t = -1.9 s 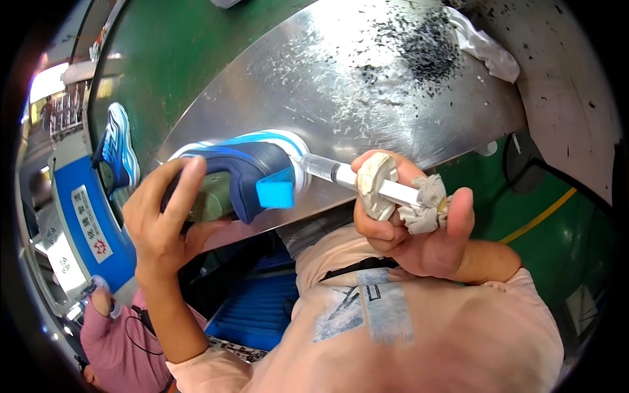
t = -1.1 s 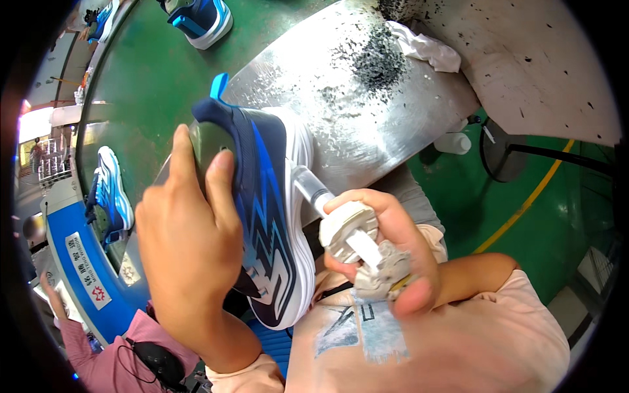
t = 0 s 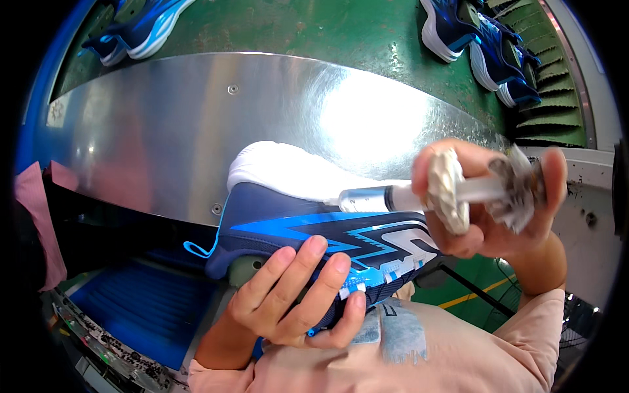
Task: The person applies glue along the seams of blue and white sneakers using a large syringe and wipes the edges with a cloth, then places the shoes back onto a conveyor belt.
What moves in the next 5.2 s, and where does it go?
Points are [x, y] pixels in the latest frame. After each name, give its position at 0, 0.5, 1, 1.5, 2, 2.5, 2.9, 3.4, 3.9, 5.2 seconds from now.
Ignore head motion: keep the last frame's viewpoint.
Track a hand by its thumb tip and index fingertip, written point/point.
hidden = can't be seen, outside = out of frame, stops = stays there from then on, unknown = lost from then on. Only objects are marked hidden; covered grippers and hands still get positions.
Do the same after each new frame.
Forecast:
large glue syringe with padded grips: [432, 195] [474, 254] [470, 259] [451, 246] [458, 242] [412, 250] [452, 180] [395, 179] [426, 213] [452, 199]
blue and white sneaker: [314, 226] [315, 243] [288, 226] [281, 188] [296, 167] [301, 117] [296, 122] outside outside outside
left hand: [337, 283]/[355, 294] [306, 297]/[307, 305] [244, 267]/[208, 254] [212, 217]/[176, 184] [208, 189]/[186, 90] [229, 106]/[240, 29] [236, 135]/[245, 63] outside [281, 28]/outside [239, 205]/[235, 149]
right hand: [565, 107]/[424, 172] [587, 246]/[469, 239] [551, 270]/[466, 248] [529, 274]/[454, 232] [530, 282]/[440, 224] [441, 362]/[409, 239] [453, 233]/[447, 164] [364, 206]/[396, 172] [393, 242]/[424, 208] [476, 225]/[447, 188]

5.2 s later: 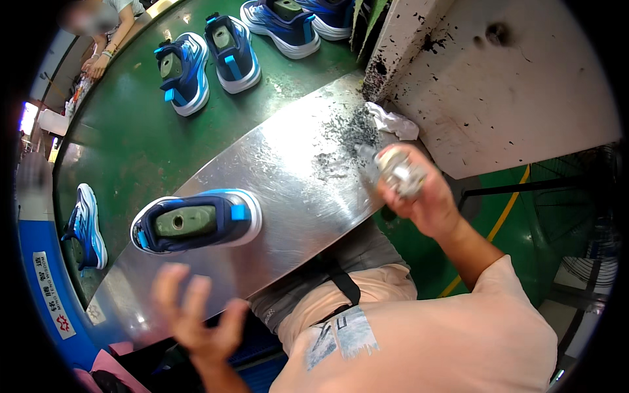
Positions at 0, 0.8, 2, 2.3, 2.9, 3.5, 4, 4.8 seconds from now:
large glue syringe with padded grips: [391, 167] [383, 137] [361, 136] [358, 140] [308, 184] [318, 169] [371, 74] [349, 25]
blue and white sneaker: [197, 220] [167, 216] [183, 212] [187, 213] [170, 225] [175, 212] [275, 120] [298, 57]
left hand: [240, 303]/[200, 278] [197, 218]/[166, 167] [193, 171]/[175, 164] [201, 175]/[188, 170] [171, 205]/[154, 185] [182, 235]/[172, 180] [291, 130]/[279, 107] [288, 67]/[286, 44]
right hand: [430, 172]/[383, 158] [387, 134]/[375, 115] [339, 145]/[338, 120] [335, 151]/[335, 123] [307, 205]/[312, 159] [317, 195]/[314, 155] [370, 71]/[359, 61] [342, 33]/[339, 22]

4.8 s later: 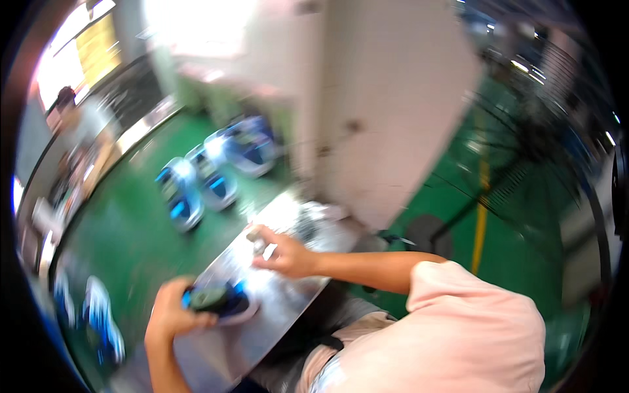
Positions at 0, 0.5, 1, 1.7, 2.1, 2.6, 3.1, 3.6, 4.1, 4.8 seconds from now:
large glue syringe with padded grips: [258, 239] [280, 248] [403, 174] [195, 239] [202, 235] [270, 194] [310, 226] [345, 228] [327, 215] [303, 213]
blue and white sneaker: [218, 300] [198, 328] [339, 308] [299, 268] [309, 259] [296, 277] [271, 308] [250, 326] [238, 306] [247, 278]
left hand: [213, 315]/[202, 280] [215, 357]/[189, 322] [402, 308]/[393, 294] [386, 250]/[372, 240] [391, 237]/[376, 226] [381, 262]/[371, 249] [336, 317]/[328, 305] [294, 354]/[273, 343] [247, 342]/[207, 306] [217, 266]/[186, 246]
right hand: [251, 263]/[247, 233] [287, 265]/[276, 243] [420, 164]/[392, 165] [153, 130]/[176, 253] [141, 123]/[179, 247] [283, 51]/[254, 199] [352, 109]/[306, 240] [387, 126]/[332, 244] [366, 149]/[313, 239] [352, 169]/[287, 230]

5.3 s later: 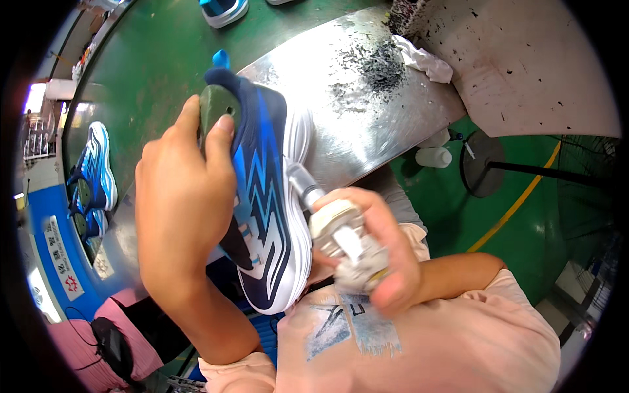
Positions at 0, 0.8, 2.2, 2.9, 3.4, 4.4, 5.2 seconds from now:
large glue syringe with padded grips: [332, 221] [294, 177] [467, 171] [400, 199] [409, 83] [476, 94] [469, 57]
blue and white sneaker: [260, 192] [327, 213] [275, 216] [255, 143] [177, 24] outside outside
blue and white sneaker: [95, 167] [95, 167] [95, 167] [95, 167] [108, 157] [134, 139] [210, 93]
left hand: [227, 118]/[209, 109] [347, 255]/[350, 265] [258, 267]/[199, 270] [202, 189]/[170, 137] [159, 43]/[136, 40] [126, 147]/[113, 168] [219, 115]/[185, 105]
right hand: [422, 269]/[329, 184] [286, 13]/[306, 158] [563, 164]/[430, 171] [461, 278]/[391, 182] [404, 112]/[404, 65] [474, 127]/[468, 84] [454, 65]/[447, 36]

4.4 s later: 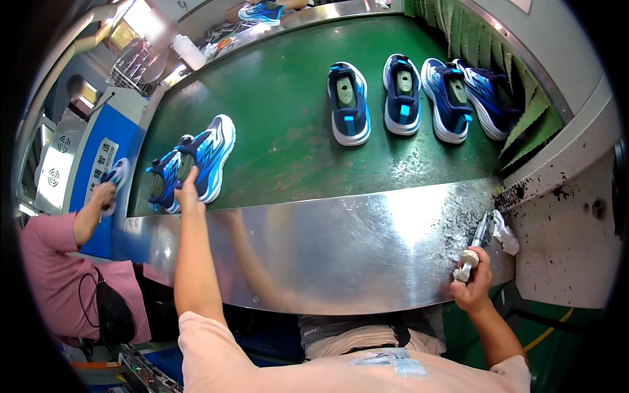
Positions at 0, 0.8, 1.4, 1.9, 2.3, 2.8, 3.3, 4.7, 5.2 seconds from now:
large glue syringe with padded grips: [472, 253] [484, 217] [469, 186] [467, 179] [471, 194] [470, 216] [515, 220] [498, 253] [334, 183]
blue and white sneaker: [204, 157] [272, 167] [299, 147] [315, 148] [311, 162] [308, 170] [341, 215] [334, 264] [353, 264]
left hand: [196, 159]/[179, 163] [269, 186]/[251, 161] [303, 159]/[277, 142] [315, 162]/[287, 141] [310, 182]/[285, 162] [318, 229]/[281, 204] [306, 223]/[294, 191] [348, 314]/[355, 291] [382, 323]/[393, 308]
right hand: [452, 282]/[472, 242] [464, 223]/[475, 190] [444, 194]/[451, 163] [435, 185]/[441, 156] [424, 194]/[429, 167] [430, 227]/[434, 200] [548, 214]/[517, 209] [494, 275]/[496, 240] [419, 53]/[302, 171]

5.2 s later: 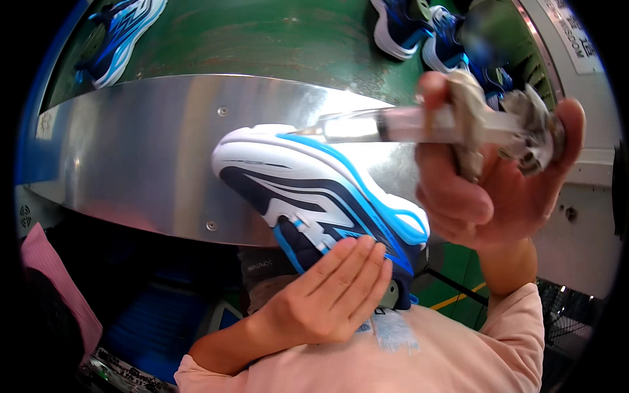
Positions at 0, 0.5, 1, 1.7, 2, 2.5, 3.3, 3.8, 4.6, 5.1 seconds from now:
large glue syringe with padded grips: [442, 125] [313, 102] [359, 129] [426, 216] [427, 254] [403, 227] [413, 181] [432, 181] [379, 116] [451, 155]
blue and white sneaker: [324, 206] [338, 209] [340, 208] [301, 199] [296, 204] [281, 188] [337, 161] [373, 153] [306, 165] [329, 181]
left hand: [364, 281]/[379, 266] [386, 290]/[395, 269] [388, 289]/[395, 269] [338, 273]/[351, 258] [307, 260]/[320, 244] [267, 247]/[253, 188] [317, 144]/[313, 83] [391, 91]/[360, 77] [329, 198]/[340, 197] [319, 219]/[318, 218]
right hand: [581, 106]/[419, 90] outside/[274, 82] [560, 45]/[341, 96] [540, 232]/[403, 202] [528, 276]/[405, 239] [480, 234]/[379, 221] [461, 210]/[384, 169] [481, 210]/[410, 167] [432, 63]/[363, 121] [515, 140]/[443, 154]

